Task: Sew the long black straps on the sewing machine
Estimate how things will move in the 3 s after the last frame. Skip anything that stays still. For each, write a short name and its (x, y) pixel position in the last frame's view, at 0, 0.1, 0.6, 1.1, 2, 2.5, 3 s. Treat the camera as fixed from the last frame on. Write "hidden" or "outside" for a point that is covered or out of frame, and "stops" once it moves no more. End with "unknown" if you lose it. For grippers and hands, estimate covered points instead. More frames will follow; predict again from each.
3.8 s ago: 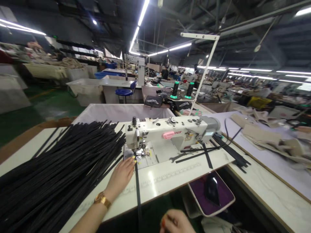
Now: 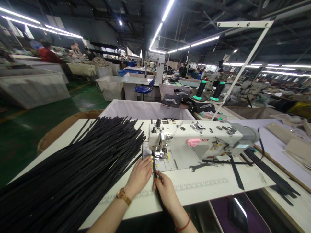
small metal thread snips: (160, 177) (160, 177) (161, 177) (161, 177) (162, 185) hidden hidden

